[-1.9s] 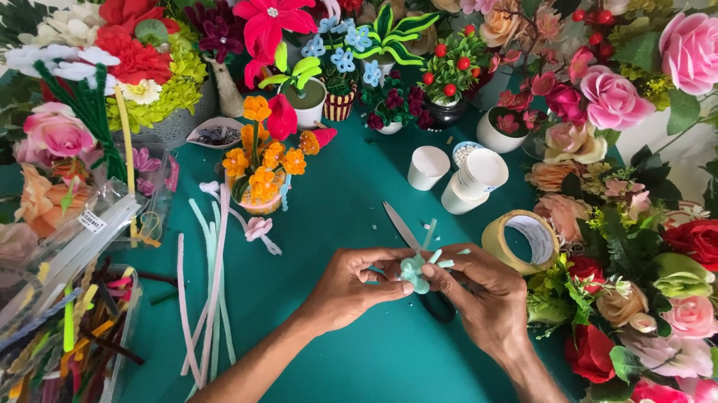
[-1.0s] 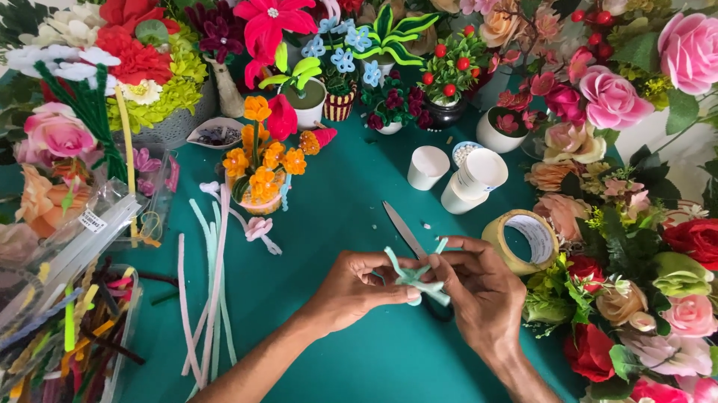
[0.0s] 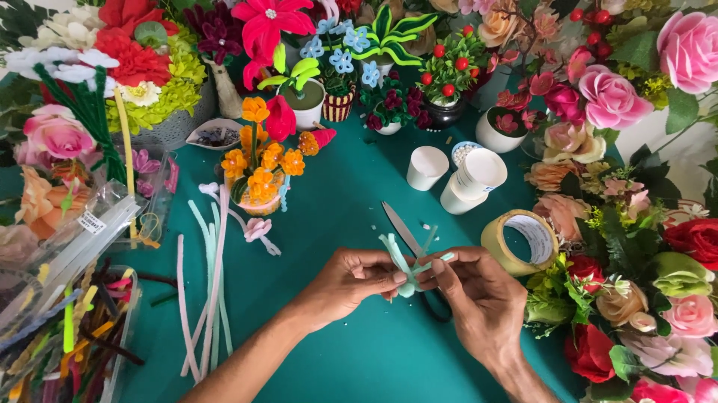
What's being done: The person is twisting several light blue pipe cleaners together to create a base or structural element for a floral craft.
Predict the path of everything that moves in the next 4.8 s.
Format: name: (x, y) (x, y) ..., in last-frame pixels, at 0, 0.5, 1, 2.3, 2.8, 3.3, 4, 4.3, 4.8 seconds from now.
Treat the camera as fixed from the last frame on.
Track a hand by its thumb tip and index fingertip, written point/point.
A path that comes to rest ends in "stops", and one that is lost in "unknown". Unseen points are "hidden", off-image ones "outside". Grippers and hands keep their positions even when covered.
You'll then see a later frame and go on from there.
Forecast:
light blue pipe cleaner flower: (406, 275) (402, 262) (403, 263) (405, 269) (406, 276) (408, 275) (405, 276) (405, 276) (391, 260)
left hand: (404, 280)/(410, 280) (390, 260)/(400, 241) (393, 266)/(398, 262) (406, 282)/(412, 279) (408, 291)/(412, 289) (406, 281)/(417, 278) (404, 274)/(412, 275) (405, 273)/(413, 273) (389, 252)/(397, 252)
right hand: (440, 268)/(440, 265) (435, 275)/(432, 264) (435, 271)/(433, 262) (418, 279)/(414, 275) (417, 281)/(418, 277) (421, 281)/(420, 274) (426, 278)/(422, 273) (424, 280)/(427, 272) (426, 271)/(425, 271)

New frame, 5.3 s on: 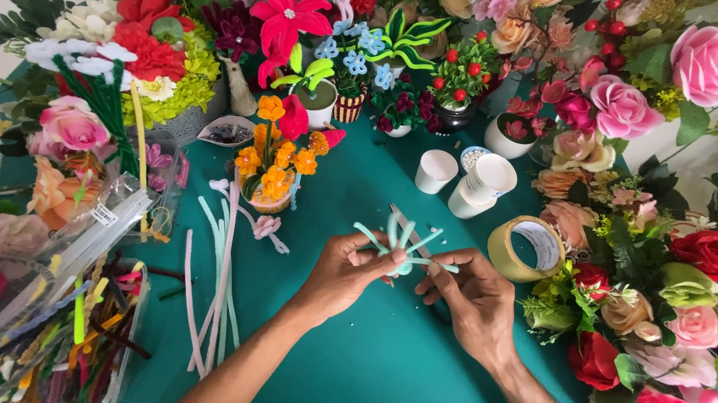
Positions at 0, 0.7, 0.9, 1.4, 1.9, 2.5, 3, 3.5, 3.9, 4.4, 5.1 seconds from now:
light blue pipe cleaner flower: (401, 259) (398, 265) (396, 261) (380, 254) (393, 260) (378, 260) (380, 261) (385, 277) (384, 269) (383, 276) (381, 268)
left hand: (402, 258)/(405, 254) (404, 267)/(404, 264) (402, 262)/(403, 260) (385, 259)/(379, 260) (398, 270)/(392, 275) (386, 266)/(373, 272) (386, 262)/(383, 262) (390, 281)/(387, 282) (390, 272)/(387, 271) (392, 281)/(387, 279) (388, 270)/(383, 269)
right hand: (433, 268)/(431, 265) (441, 272)/(441, 264) (445, 265)/(440, 260) (434, 271)/(432, 263) (425, 288)/(430, 292) (429, 278)/(426, 282) (435, 270)/(428, 260) (420, 299)/(421, 301) (432, 275)/(426, 262) (420, 301)/(430, 306) (423, 284)/(418, 284)

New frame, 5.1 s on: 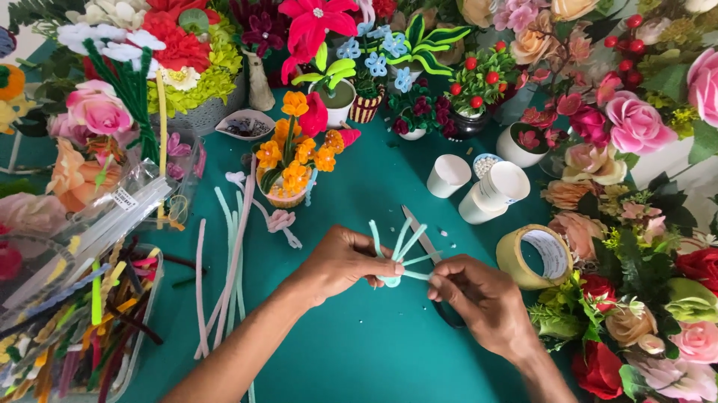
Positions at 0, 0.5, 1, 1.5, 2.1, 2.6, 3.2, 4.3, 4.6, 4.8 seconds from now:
left hand: (401, 270)/(395, 269) (405, 271)/(396, 275) (404, 269)/(399, 269) (403, 266)/(396, 268) (405, 278)/(401, 270) (404, 268)/(399, 270) (408, 272)/(401, 273) (411, 274)/(407, 272) (410, 273)/(407, 272) (413, 279)/(409, 277)
right hand: (436, 285)/(430, 285) (439, 288)/(433, 281) (435, 284)/(429, 283) (436, 294)/(431, 280) (426, 298)/(424, 293) (428, 285)/(428, 281) (437, 288)/(428, 278) (433, 286)/(428, 278) (429, 287)/(427, 278) (425, 290)/(422, 287)

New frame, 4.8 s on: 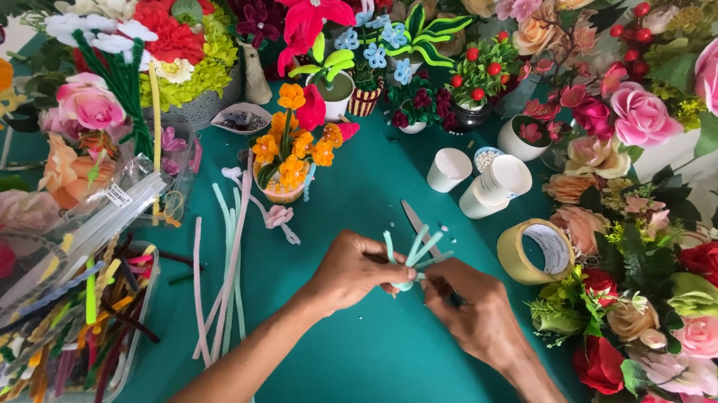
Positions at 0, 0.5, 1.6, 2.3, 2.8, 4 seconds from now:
left hand: (413, 275)/(409, 273) (411, 274)/(412, 275) (411, 268)/(411, 271) (414, 273)/(410, 281) (413, 274)/(415, 278) (413, 263)/(416, 259)
right hand: (425, 286)/(422, 283) (431, 284)/(428, 274) (431, 288)/(429, 275) (426, 289)/(426, 285) (426, 288)/(432, 291) (429, 277)/(428, 267)

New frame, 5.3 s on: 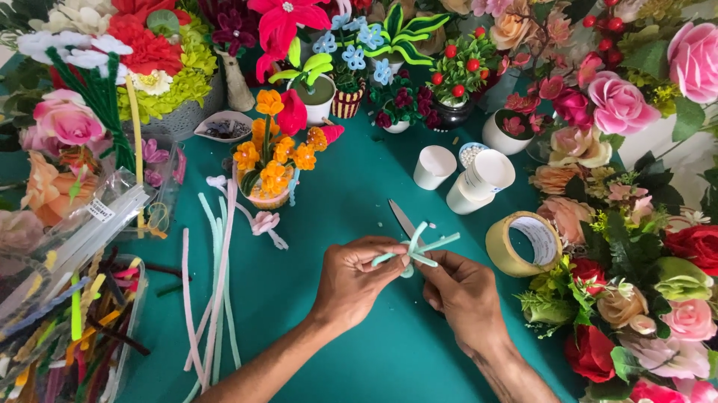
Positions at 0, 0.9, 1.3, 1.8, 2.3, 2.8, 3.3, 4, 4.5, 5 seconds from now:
light blue pipe cleaner flower: (409, 253) (406, 256) (403, 270) (396, 258) (397, 258) (397, 262) (397, 268) (396, 265) (399, 240) (394, 244)
left hand: (407, 264)/(408, 250) (405, 265)/(407, 249) (400, 273)/(407, 260) (406, 276)/(406, 229) (405, 274)/(406, 238) (402, 282)/(406, 257) (402, 284)/(413, 260) (406, 283)/(408, 254) (402, 274)/(403, 231) (394, 262)/(398, 224)
right hand: (418, 258)/(411, 267) (418, 263)/(414, 276) (428, 275)/(425, 266) (428, 267)/(423, 262) (434, 259)/(431, 255) (433, 265)/(447, 246) (444, 265)/(437, 262) (443, 266)/(441, 260) (448, 271)/(450, 269) (439, 278)/(442, 273)

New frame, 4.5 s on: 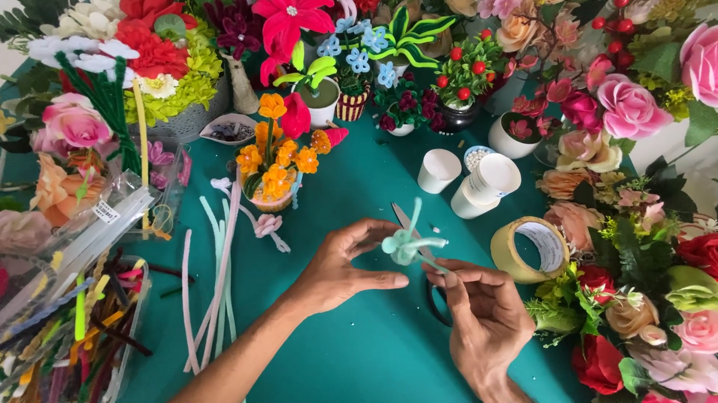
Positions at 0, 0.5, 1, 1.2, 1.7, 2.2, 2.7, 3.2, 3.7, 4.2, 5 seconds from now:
light blue pipe cleaner flower: (402, 246) (396, 250) (399, 256) (400, 259) (397, 256) (404, 267) (408, 289) (409, 284) (409, 287) (404, 277) (394, 274)
left hand: (405, 281)/(406, 237) (396, 268)/(401, 230) (403, 278)/(408, 242) (404, 280)/(409, 244) (403, 278)/(409, 243) (408, 292)/(419, 251) (419, 310)/(430, 291) (410, 305)/(431, 265) (413, 308)/(421, 270) (412, 288)/(419, 284) (408, 280)/(406, 287)
right hand: (451, 279)/(454, 276) (442, 285)/(446, 280) (450, 282)/(451, 277) (449, 286)/(451, 280) (426, 303)/(433, 295) (428, 297)/(421, 280) (422, 296)/(416, 278) (427, 298)/(446, 262) (424, 290)/(429, 289) (440, 276)/(428, 262) (438, 269)/(432, 260)

